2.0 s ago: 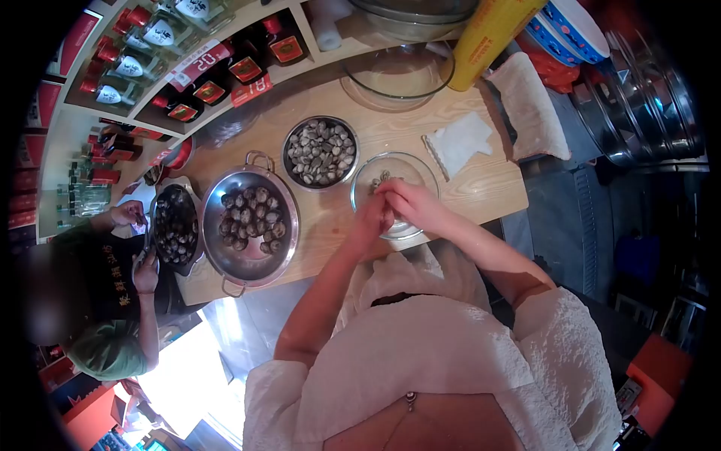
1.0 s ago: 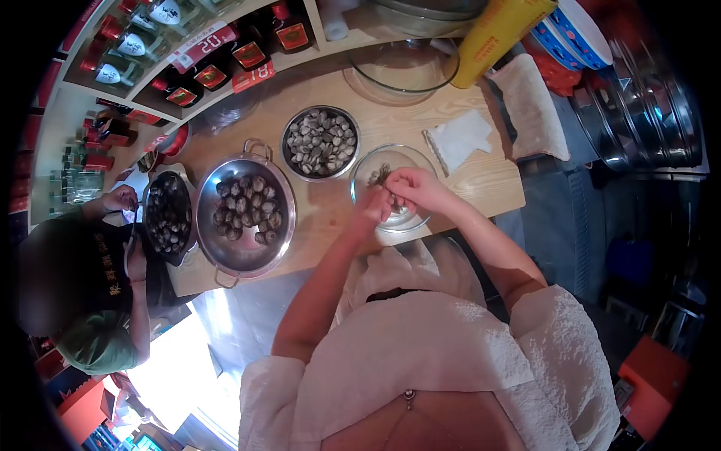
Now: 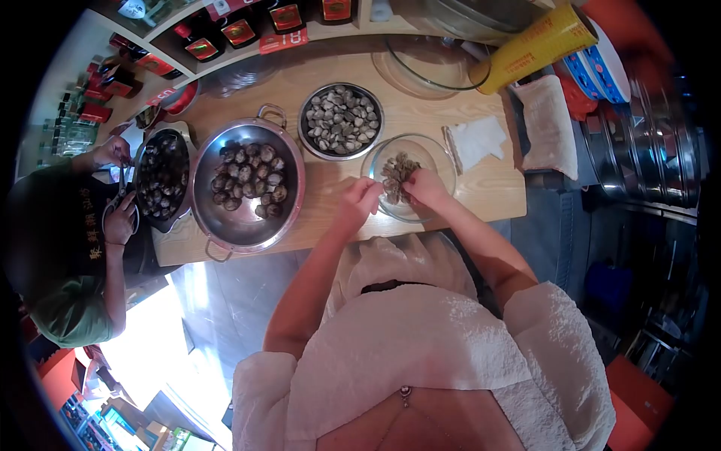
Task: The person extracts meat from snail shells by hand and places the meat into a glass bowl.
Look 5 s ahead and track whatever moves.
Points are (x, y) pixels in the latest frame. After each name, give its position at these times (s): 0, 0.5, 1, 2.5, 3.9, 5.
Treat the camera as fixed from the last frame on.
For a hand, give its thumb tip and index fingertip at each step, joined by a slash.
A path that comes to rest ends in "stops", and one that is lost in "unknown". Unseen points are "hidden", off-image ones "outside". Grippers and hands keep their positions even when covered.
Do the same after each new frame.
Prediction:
left hand: (379, 186)/(378, 193) (378, 187)/(377, 194) (368, 181)/(373, 185) (394, 177)/(394, 186) (368, 178)/(371, 178) (360, 184)/(365, 185)
right hand: (407, 184)/(412, 194) (404, 182)/(408, 191) (396, 146)/(401, 150) (406, 178)/(397, 168) (395, 161)/(395, 158) (397, 161)/(396, 159)

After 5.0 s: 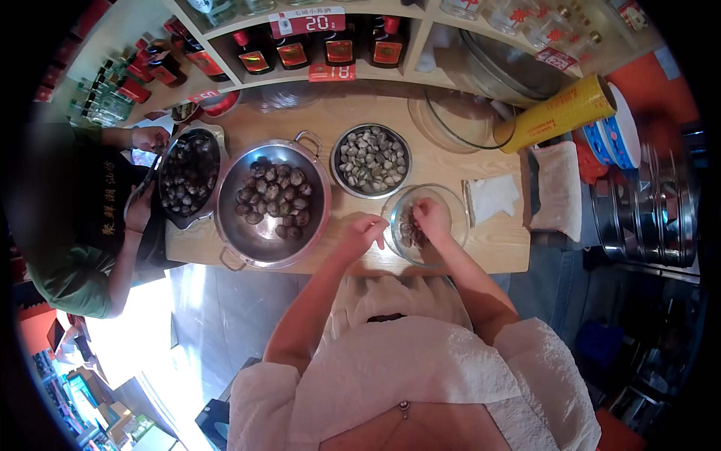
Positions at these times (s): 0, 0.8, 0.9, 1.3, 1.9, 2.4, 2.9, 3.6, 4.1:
small ribbed shellfish: hidden (374, 175) (375, 187) (412, 222) (417, 228) (414, 235) (414, 235) (420, 230) (420, 225)
left hand: (384, 225)/(388, 226) (368, 218)/(372, 218) (372, 207)/(376, 209) (410, 226)/(405, 232) (417, 235)/(416, 241) (411, 244)/(418, 244) (412, 246)/(411, 244) (412, 232)/(414, 240) (412, 229)/(415, 234)
right hand: (417, 207)/(417, 205) (377, 180)/(377, 170) (383, 199)/(376, 182) (418, 228)/(415, 219) (426, 233)/(423, 228) (424, 242)/(419, 233) (421, 239)/(422, 234) (424, 226)/(423, 228) (427, 220)/(423, 223)

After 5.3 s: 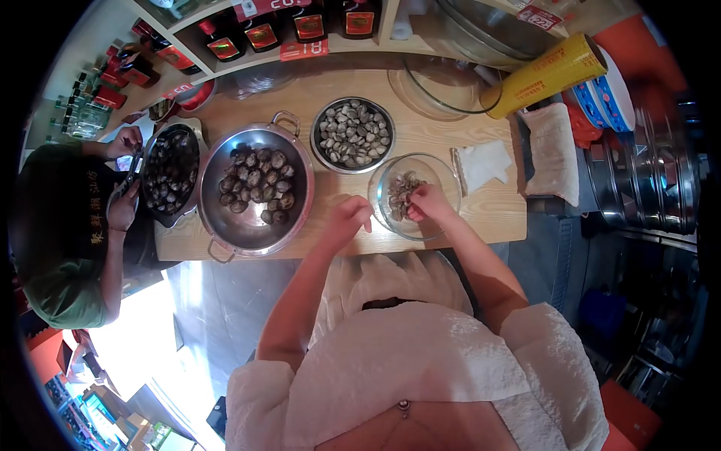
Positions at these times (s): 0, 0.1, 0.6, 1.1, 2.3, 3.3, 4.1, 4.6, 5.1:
small ribbed shellfish: hidden hidden hidden (369, 129) (412, 188) (396, 201) (398, 199) (399, 197) (396, 206)
left hand: (367, 211)/(371, 213) (367, 211)/(370, 212) (359, 217)/(361, 220) (353, 207)/(356, 211) (411, 195)/(405, 198) (392, 204)/(398, 207) (384, 178)/(395, 187) (399, 196)/(396, 211) (393, 208)/(390, 220)
right hand: (410, 195)/(410, 201) (412, 196)/(413, 201) (378, 144)/(379, 140) (374, 140)/(373, 136) (422, 191)/(416, 182) (406, 202)/(400, 196) (395, 179)/(385, 176) (405, 201)/(400, 198) (404, 208)/(400, 204)

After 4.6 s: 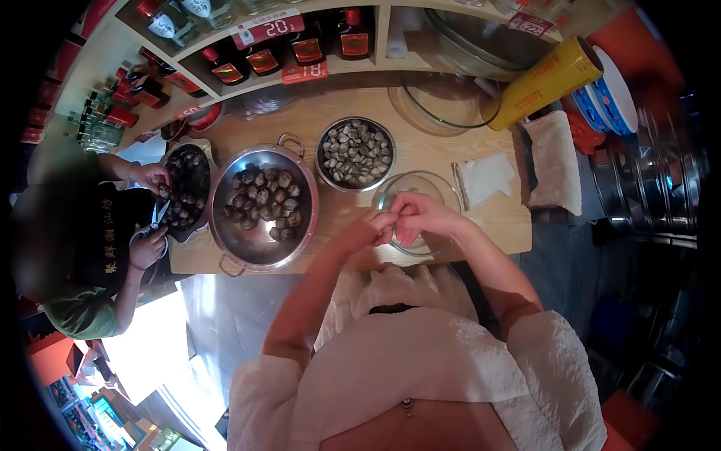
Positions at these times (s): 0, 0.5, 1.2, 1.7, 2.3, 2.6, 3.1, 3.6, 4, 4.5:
small ribbed shellfish: (395, 216) (393, 225) (393, 229) (392, 232) (395, 232) (399, 234) (404, 237) (403, 233) (392, 220) hidden
left hand: (395, 215)/(393, 229) (390, 227)/(388, 238) (389, 232)/(388, 242) (389, 237)/(389, 245) (389, 235)/(389, 244) (395, 241)/(393, 245) (400, 244)/(401, 245) (404, 226)/(403, 237) (394, 214)/(400, 228) (402, 207)/(400, 206)
right hand: (401, 220)/(396, 217) (401, 226)/(397, 222) (398, 234)/(396, 228) (401, 239)/(394, 232) (403, 238)/(398, 231) (407, 240)/(402, 229) (412, 242)/(406, 233) (411, 236)/(407, 228) (399, 223)/(396, 219) (410, 199)/(406, 198)

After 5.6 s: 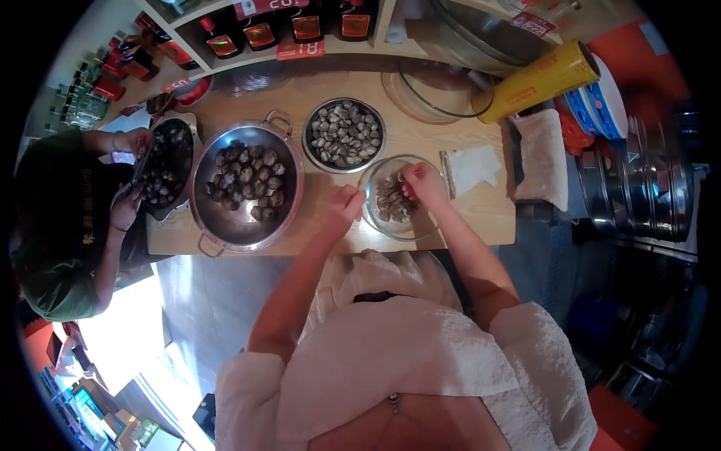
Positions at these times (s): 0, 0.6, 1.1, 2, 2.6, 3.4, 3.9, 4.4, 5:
small ribbed shellfish: hidden hidden (345, 156) (358, 179) (388, 200) (390, 209) (388, 215) (390, 216) (392, 221)
left hand: (363, 194)/(362, 202) (357, 210)/(353, 217) (339, 212)/(337, 219) (359, 190)/(359, 195) (388, 212)/(377, 209) (384, 218)/(384, 220) (385, 224)/(388, 227) (388, 224)/(384, 224) (390, 225)/(393, 226)
right hand: (405, 171)/(408, 175) (408, 169)/(405, 175) (349, 161)/(353, 156) (367, 179)/(361, 173) (394, 205)/(391, 195) (396, 216)/(393, 205) (397, 220)/(393, 210) (398, 222)/(395, 212) (400, 227)/(396, 216)

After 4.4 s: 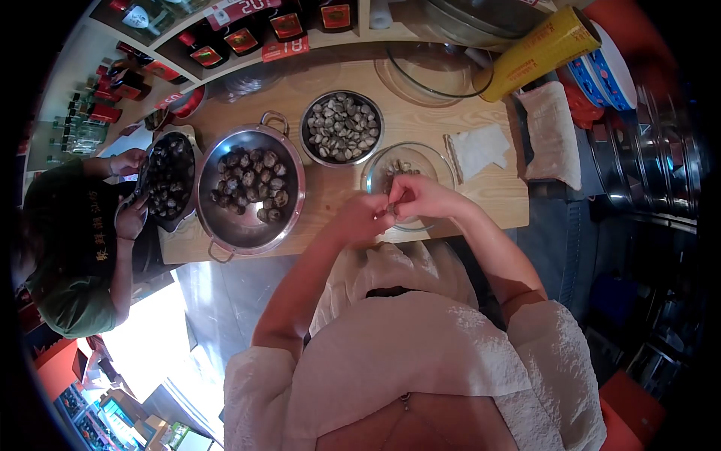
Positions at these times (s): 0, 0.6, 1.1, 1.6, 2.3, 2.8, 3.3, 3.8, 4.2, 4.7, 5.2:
small ribbed shellfish: (391, 209) (393, 215) (386, 200) (397, 183) (412, 177) (417, 195) hidden hidden hidden hidden hidden
small ribbed shellfish: hidden hidden hidden hidden hidden hidden hidden (357, 116) (365, 168) (398, 177) (396, 186)
left hand: (390, 218)/(386, 218) (391, 219)/(395, 219) (379, 200)/(387, 211) (399, 185)/(406, 194) (368, 159)/(382, 176) (367, 171)/(377, 187) (347, 181)/(355, 185) (327, 190)/(335, 198) (368, 174)/(370, 178) (397, 182)/(396, 192) (395, 194)/(391, 197)
right hand: (398, 215)/(395, 205) (401, 220)/(396, 209) (394, 202)/(389, 198) (402, 180)/(398, 183) (416, 171)/(417, 175) (417, 195)/(420, 199) (400, 139)/(400, 139) (362, 127)/(362, 115) (373, 175)/(367, 160) (405, 183)/(396, 165) (403, 193)/(397, 182)

